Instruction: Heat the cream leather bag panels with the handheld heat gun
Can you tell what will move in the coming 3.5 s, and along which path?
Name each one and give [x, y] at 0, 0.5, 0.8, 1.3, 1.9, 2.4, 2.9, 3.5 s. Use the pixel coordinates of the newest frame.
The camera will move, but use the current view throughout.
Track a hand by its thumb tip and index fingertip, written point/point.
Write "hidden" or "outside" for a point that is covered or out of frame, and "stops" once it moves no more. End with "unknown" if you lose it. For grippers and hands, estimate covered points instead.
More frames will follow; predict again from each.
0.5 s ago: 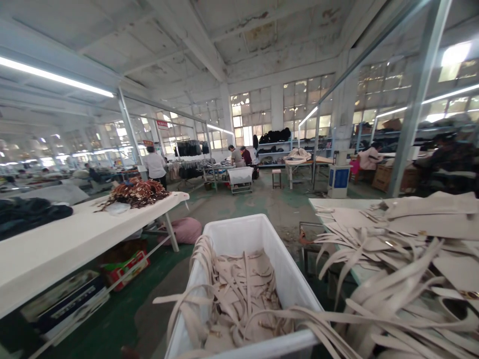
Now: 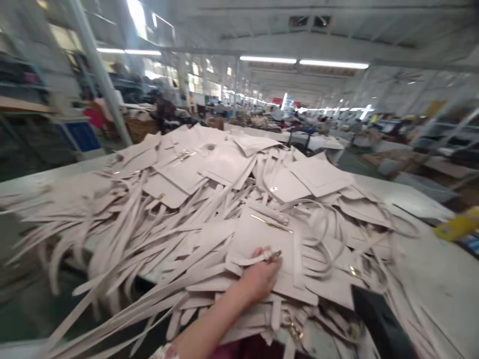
black handheld heat gun: hidden [327, 319] [353, 293] [352, 294] [319, 283] [256, 276] [253, 280] [280, 301]
cream leather bag panel: [281, 251] [283, 247] [282, 247] [280, 250] [277, 250] [276, 247] [284, 254] [290, 258]
left hand: [277, 280]/[286, 263] [277, 290]/[293, 272] [277, 291]/[292, 272] [278, 296]/[291, 275] [238, 295]/[241, 276] [223, 259]/[229, 256] [239, 283]/[242, 272] [246, 286]/[248, 281]

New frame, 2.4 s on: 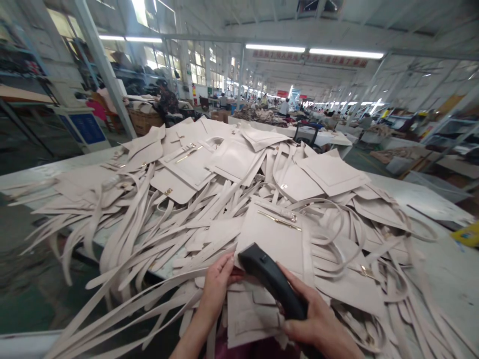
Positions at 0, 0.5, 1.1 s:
black handheld heat gun: [273, 279] [269, 283] [299, 306]
cream leather bag panel: [290, 247] [298, 255] [305, 260]
left hand: [237, 259]/[241, 256] [252, 284]/[255, 272] [260, 287]/[262, 282]
right hand: [290, 333]/[275, 267] [294, 342]/[272, 270] outside/[296, 291]

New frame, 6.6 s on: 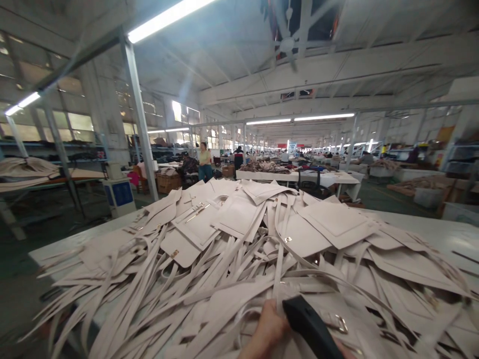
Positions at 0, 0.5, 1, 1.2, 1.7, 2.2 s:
cream leather bag panel: [337, 329] [311, 341] outside outside outside outside
left hand: [299, 326]/[297, 315] [275, 324]/[275, 318] [272, 331]/[273, 324] [273, 336]/[273, 323] [275, 339]/[275, 324] [270, 335]/[270, 320]

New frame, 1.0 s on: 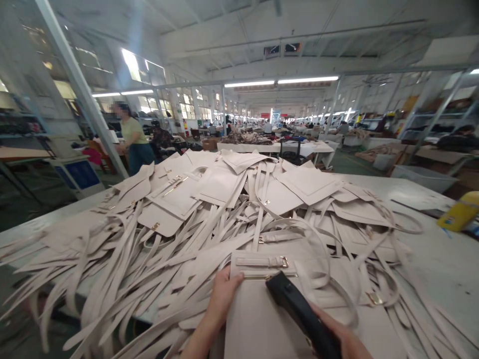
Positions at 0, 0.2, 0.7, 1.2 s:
black handheld heat gun: [301, 311] [279, 286] [290, 294] [335, 302]
right hand: [318, 358]/[299, 303] [294, 329]/[280, 276] [305, 338]/[288, 285] [354, 340]/[337, 285]

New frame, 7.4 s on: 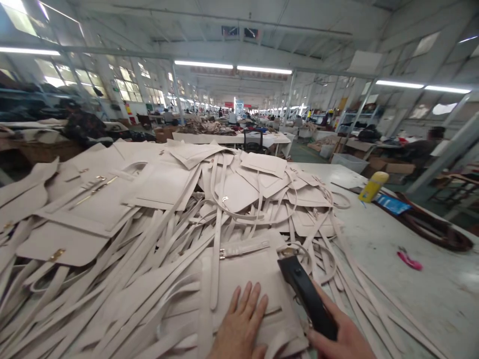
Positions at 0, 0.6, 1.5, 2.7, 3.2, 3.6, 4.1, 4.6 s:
black handheld heat gun: hidden [313, 266] [310, 311] [224, 282] [228, 292] [217, 259] outside outside
cream leather bag panel: [236, 294] [236, 294] [236, 294] hidden hidden hidden [217, 314] [217, 314]
left hand: [256, 348]/[269, 299] [265, 315]/[266, 278] [265, 300]/[265, 270] unknown

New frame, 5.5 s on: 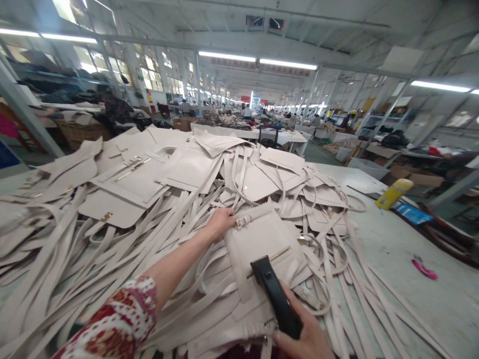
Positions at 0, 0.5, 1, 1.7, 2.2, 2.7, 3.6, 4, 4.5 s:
black handheld heat gun: [275, 295] [309, 311] [344, 328] [334, 306] [324, 267] [302, 273] [259, 285] [249, 280] [236, 223]
cream leather bag panel: [251, 257] [243, 224] [241, 250] [236, 250] [235, 253] [234, 255] [228, 258] [229, 253] [227, 261]
left hand: [235, 219]/[233, 219] [265, 260]/[270, 259] [257, 291]/[270, 282] [253, 284]/[264, 282] [247, 295]/[260, 291] [219, 292]/[225, 269] [217, 294]/[220, 268] [220, 292]/[223, 293] [219, 296]/[226, 304]

